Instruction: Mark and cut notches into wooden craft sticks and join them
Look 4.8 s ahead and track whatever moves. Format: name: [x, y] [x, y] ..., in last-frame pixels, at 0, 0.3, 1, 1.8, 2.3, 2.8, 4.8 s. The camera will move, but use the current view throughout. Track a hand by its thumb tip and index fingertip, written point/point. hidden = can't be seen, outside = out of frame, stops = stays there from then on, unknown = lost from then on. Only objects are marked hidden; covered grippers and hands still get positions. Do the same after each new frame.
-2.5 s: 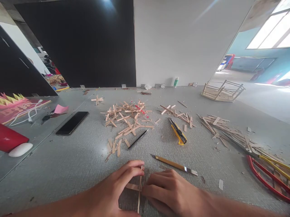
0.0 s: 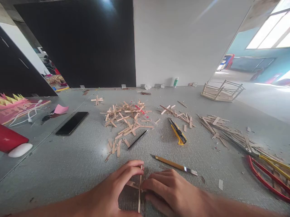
cross of joined craft sticks: [140, 187] [140, 187] [139, 182] [138, 180] [138, 178] [138, 178] hidden
left hand: outside/[145, 176] outside/[145, 175] [139, 215]/[142, 171] [143, 215]/[138, 177] [142, 209]/[140, 173] [143, 209]/[141, 173] unknown
right hand: [146, 196]/[140, 193] [146, 195]/[141, 194] [150, 185]/[142, 183] [149, 182]/[140, 175] [150, 178]/[141, 173] [150, 180]/[140, 172] [163, 153]/[157, 147]

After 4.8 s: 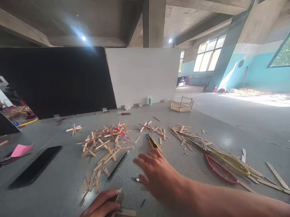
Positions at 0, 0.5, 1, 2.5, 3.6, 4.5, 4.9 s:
cross of joined craft sticks: hidden [111, 207] [112, 208] [115, 191] hidden [117, 195] [117, 195]
black pen: [118, 165] [118, 165] [118, 165] [118, 165] [118, 165] [142, 167] [148, 162]
right hand: [141, 173]/[136, 168] [175, 119]/[175, 117] [174, 120]/[180, 124] [141, 167]/[145, 171] [139, 164]/[131, 150] [138, 160]/[134, 161] [141, 158]/[141, 163]

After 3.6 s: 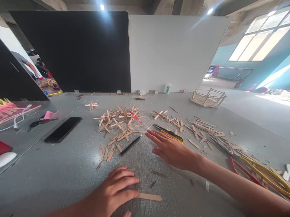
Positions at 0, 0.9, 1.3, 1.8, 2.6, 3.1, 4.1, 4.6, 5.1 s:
flat wooden craft stick: [147, 197] [146, 194] [148, 194] [141, 185] stops
black pen: [131, 145] [155, 152] [162, 149] [168, 170] [169, 174] [167, 170] [167, 174] stops
left hand: [125, 209]/[142, 198] [124, 201]/[140, 184] [129, 207]/[141, 207] [125, 201]/[137, 195] [119, 192]/[135, 189] [119, 191]/[138, 189] [120, 189]/[136, 193] [121, 189]/[137, 193] [118, 185]/[131, 192]
right hand: [153, 149]/[145, 134] [151, 144]/[146, 144] [156, 144]/[155, 148] [145, 183]/[152, 181] [141, 178]/[155, 184] [140, 183]/[154, 183] [139, 180]/[154, 185] stops

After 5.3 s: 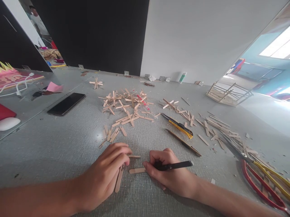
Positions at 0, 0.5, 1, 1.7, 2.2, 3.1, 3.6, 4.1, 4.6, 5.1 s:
black pen: [173, 166] [173, 166] [175, 153] [173, 169] [172, 166] [172, 165] stops
left hand: [117, 162]/[128, 170] [117, 162]/[129, 171] [118, 161]/[129, 170] [121, 172]/[142, 175] [121, 171]/[141, 175] [122, 170]/[141, 175] [123, 172]/[140, 175] [124, 172]/[141, 174] stops
right hand: [143, 166]/[156, 173] [143, 166]/[157, 174] [146, 159]/[160, 166] [142, 168]/[155, 175] [138, 169]/[157, 174] [143, 165]/[158, 174] [143, 167]/[160, 174] [144, 166]/[159, 174] [145, 163]/[160, 173] [146, 163]/[162, 172]

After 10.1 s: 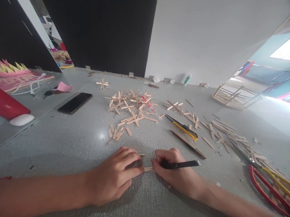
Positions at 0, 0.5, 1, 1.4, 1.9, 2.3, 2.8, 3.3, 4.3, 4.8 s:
right hand: [151, 161]/[166, 171] [148, 160]/[162, 170] [150, 162]/[165, 171] [150, 160]/[163, 171] [148, 161]/[162, 171] [149, 160]/[162, 171] [147, 160]/[160, 171] [147, 161]/[163, 171] [148, 159]/[163, 170] [147, 160]/[160, 171]

